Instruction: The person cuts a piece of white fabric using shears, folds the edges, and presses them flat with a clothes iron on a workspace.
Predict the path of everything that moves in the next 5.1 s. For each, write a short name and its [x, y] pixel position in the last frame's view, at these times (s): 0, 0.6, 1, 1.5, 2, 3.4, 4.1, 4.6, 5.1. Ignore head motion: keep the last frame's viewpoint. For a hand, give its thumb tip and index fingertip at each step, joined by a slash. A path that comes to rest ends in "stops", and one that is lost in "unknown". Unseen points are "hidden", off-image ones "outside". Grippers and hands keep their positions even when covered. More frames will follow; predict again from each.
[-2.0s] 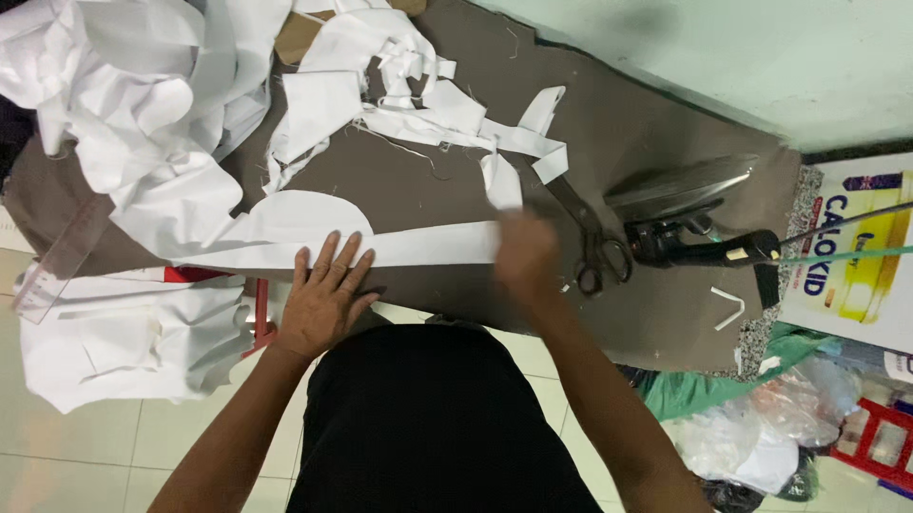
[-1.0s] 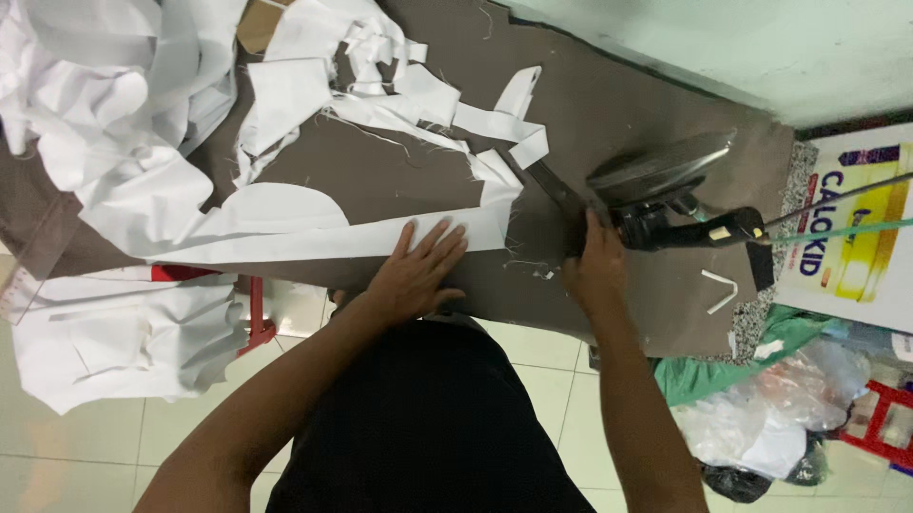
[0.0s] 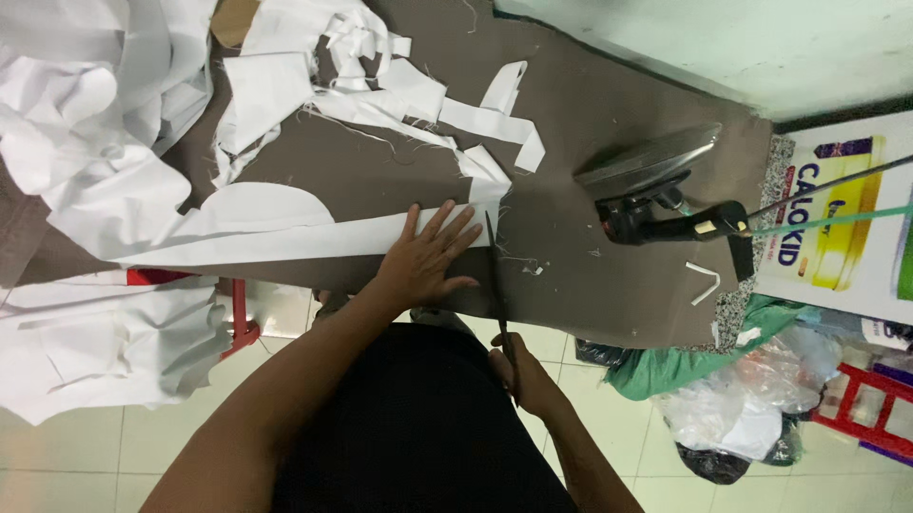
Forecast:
large black metal shears: [502, 316] [505, 304] [530, 285] [574, 237] [488, 345] [327, 320] [442, 332] [559, 234] [565, 237]
large crumpled white fabric: [97, 121] [97, 121] [97, 121] [97, 121] [97, 121] outside outside [106, 152] [106, 152]
wide rectangular white fabric piece: hidden hidden hidden hidden hidden [385, 234] [385, 234] [410, 230] [411, 231]
small bent white fabric offcut: hidden [483, 171] [483, 171] [490, 177] [500, 138] stops
left hand: [478, 287]/[480, 227] [479, 291]/[479, 227] [480, 290]/[483, 226] [481, 285]/[482, 228] [391, 293]/[385, 252] [280, 256]/[280, 239] [207, 162]/[195, 149] [351, 232]/[333, 213] [356, 234]/[343, 216]
right hand: [490, 350]/[492, 346] [499, 336]/[500, 342] [532, 308]/[544, 323] [573, 266]/[585, 254] [509, 392]/[496, 384] [332, 344]/[337, 373] [431, 369]/[447, 356] [576, 275]/[580, 246] [456, 222]/[458, 199]

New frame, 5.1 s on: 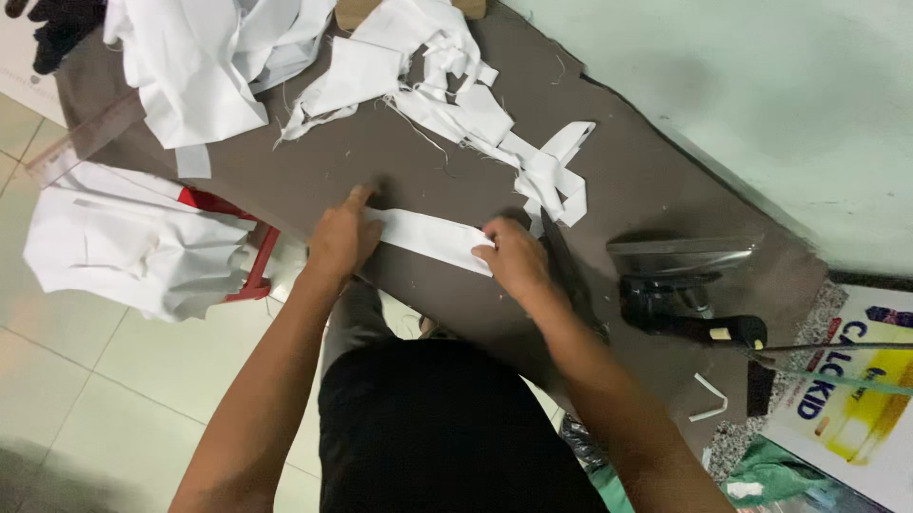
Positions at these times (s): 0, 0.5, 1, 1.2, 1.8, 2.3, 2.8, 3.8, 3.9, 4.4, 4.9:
large black metal shears: [573, 285] [573, 285] [573, 285] [573, 285] [573, 285] [573, 285] [573, 285] [583, 308] [591, 333] [517, 355] [504, 339]
wide rectangular white fabric piece: [431, 238] [429, 217] [427, 214] [433, 214] [403, 207] [397, 214] [392, 212] stops
left hand: [381, 223]/[375, 203] [451, 269]/[440, 261] [382, 211]/[376, 212] [383, 177]/[366, 167] [362, 175]/[347, 158] [353, 173]/[344, 143] [427, 242]/[402, 192] [436, 274]/[396, 215] stops
right hand: [476, 247]/[486, 227] [423, 163]/[406, 139] [465, 439]/[465, 413] [476, 295]/[475, 277] [443, 254]/[461, 243] [436, 260]/[458, 250] [431, 267]/[457, 247] [584, 362]/[596, 342] [602, 373]/[592, 380] [553, 392]/[533, 404] [545, 376]/[520, 388]

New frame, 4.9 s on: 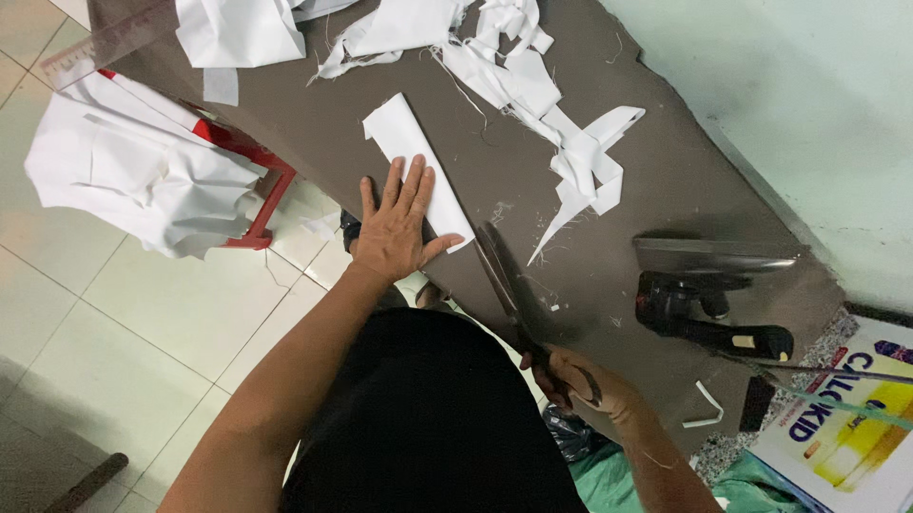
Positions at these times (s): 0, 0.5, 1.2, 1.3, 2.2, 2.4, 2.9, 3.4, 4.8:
large black metal shears: [516, 316] [498, 296] [480, 264] [479, 264] [478, 242] [468, 227] [441, 186] [530, 210] [633, 278]
left hand: [460, 240]/[429, 169] [459, 242]/[430, 168] [456, 243]/[428, 169] [457, 243]/[428, 169] [438, 201]/[405, 121] [437, 201]/[405, 121] [437, 200]/[404, 119] [443, 200]/[409, 118] [406, 118]/[393, 86]
right hand: [557, 359]/[528, 367] [568, 318]/[508, 348] [529, 289]/[489, 304] [528, 289]/[491, 305] [529, 268]/[483, 284] [522, 247]/[482, 277] [496, 203]/[465, 245] [516, 279]/[537, 255] [568, 282]/[587, 267]

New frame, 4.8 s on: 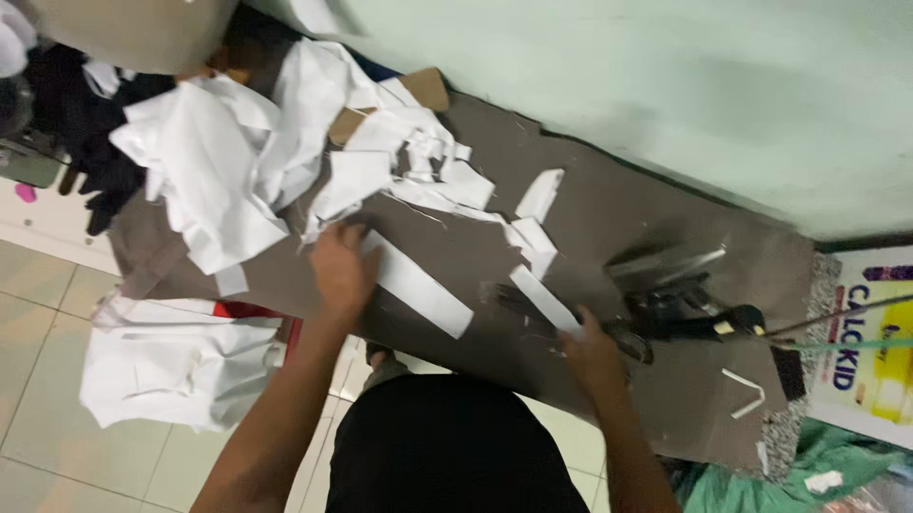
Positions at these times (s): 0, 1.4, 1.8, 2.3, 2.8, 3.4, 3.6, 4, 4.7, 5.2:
large black metal shears: [585, 325] [585, 325] [585, 325] [585, 325] [585, 325] [585, 325] [611, 317] [512, 219] [537, 206] [537, 206]
large crumpled white fabric: [228, 157] [228, 157] [228, 157] [196, 154] [222, 186] stops
wide rectangular white fabric piece: [418, 285] [418, 285] [418, 285] [418, 285] [419, 295] [473, 171] stops
narrow white fabric strip: [545, 299] [537, 277] [521, 323] [535, 336] [491, 259] [476, 290] [487, 281] [487, 283] [447, 236] [452, 268]
bunch of frayed white fabric scraps: [399, 164] [119, 112] hidden hidden hidden hidden hidden hidden hidden hidden
small bent white fabric offcut: [534, 225] [534, 225] [510, 190] [395, 143] stops
left hand: [379, 250]/[361, 229] [180, 118]/[152, 100] [543, 262]/[558, 225] [292, 160]/[290, 137] [411, 281]/[414, 259] [481, 218]/[495, 192] [446, 259]/[447, 248] [445, 298]/[440, 289] [450, 253]/[450, 254] [463, 286]/[473, 275]
right hand: [562, 331]/[573, 311] [536, 282]/[533, 283] [535, 338]/[533, 338] [537, 352]/[547, 326] [499, 268]/[504, 267] [492, 297]/[495, 288] [577, 331]/[600, 314] [520, 241]/[525, 220] [496, 325]/[529, 291] [627, 369]/[653, 372]

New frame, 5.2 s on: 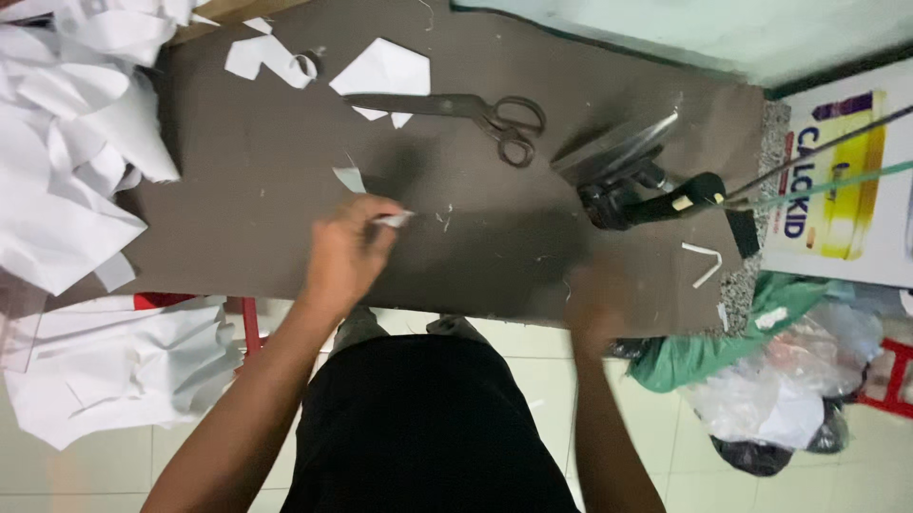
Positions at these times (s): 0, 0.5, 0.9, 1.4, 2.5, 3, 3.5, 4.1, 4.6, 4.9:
black and steel clothes iron: [631, 177] [631, 177] [631, 177] [631, 177] [631, 177] [631, 177] [631, 177] [636, 166] [504, 280] [496, 280]
narrow white fabric strip: [371, 204] [379, 229] [454, 249] [416, 221] [398, 241] [384, 242] stops
left hand: [388, 223]/[396, 208] [378, 235]/[382, 224] [444, 237]/[453, 229] [360, 214]/[360, 213] [353, 230]/[351, 218] [427, 265]/[432, 251] [429, 270]/[446, 252] [423, 273]/[448, 251] stops
right hand: [588, 269]/[614, 266] [536, 264]/[578, 243] [455, 271]/[479, 230] [459, 236]/[464, 234] [456, 247]/[456, 245] [470, 263]/[457, 251] [477, 267]/[459, 249] [629, 193]/[673, 185] [507, 256]/[533, 270] [490, 260]/[522, 267]

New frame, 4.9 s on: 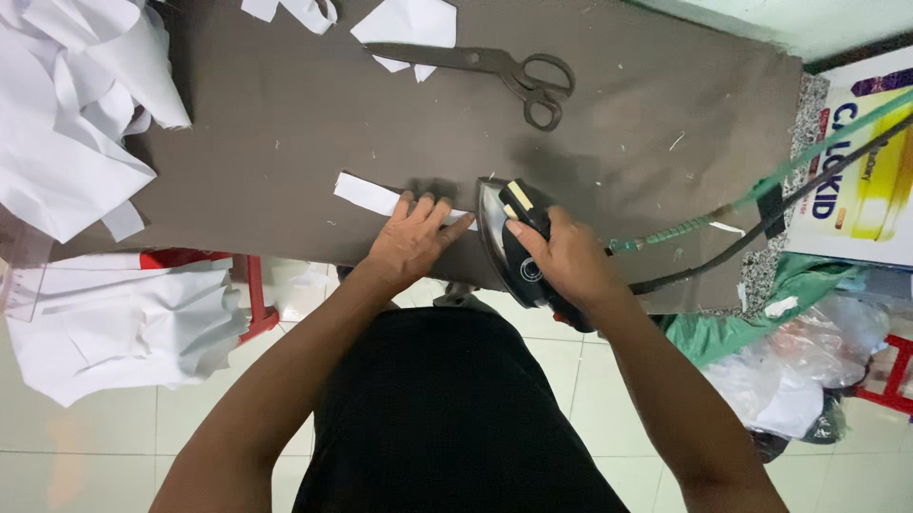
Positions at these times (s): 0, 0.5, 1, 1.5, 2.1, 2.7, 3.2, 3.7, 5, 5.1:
black and steel clothes iron: [519, 245] [512, 229] [499, 224] [473, 217] [443, 207] [415, 201] [392, 194] [381, 171] [402, 192] [403, 196]
narrow white fabric strip: [399, 204] [404, 210] [391, 207] [379, 204] [364, 199] [348, 198] [339, 195] hidden hidden hidden
flat wooden block: hidden hidden hidden hidden hidden hidden hidden outside [257, 157] [261, 161]
left hand: [441, 239]/[470, 216] [375, 199]/[381, 197] [351, 191]/[356, 197] [347, 194]/[351, 195] [343, 194]/[339, 197] [324, 198]/[333, 197] [314, 188]/[323, 187] outside [292, 189]/[312, 140] [290, 186]/[317, 146]
right hand: [512, 225]/[544, 235] [493, 228]/[521, 217] [481, 231]/[505, 209] [458, 226]/[479, 197] [427, 220]/[449, 188] [393, 212]/[418, 181] [370, 207]/[395, 175] [363, 206]/[395, 181] [378, 216]/[402, 188] [386, 219]/[409, 190]

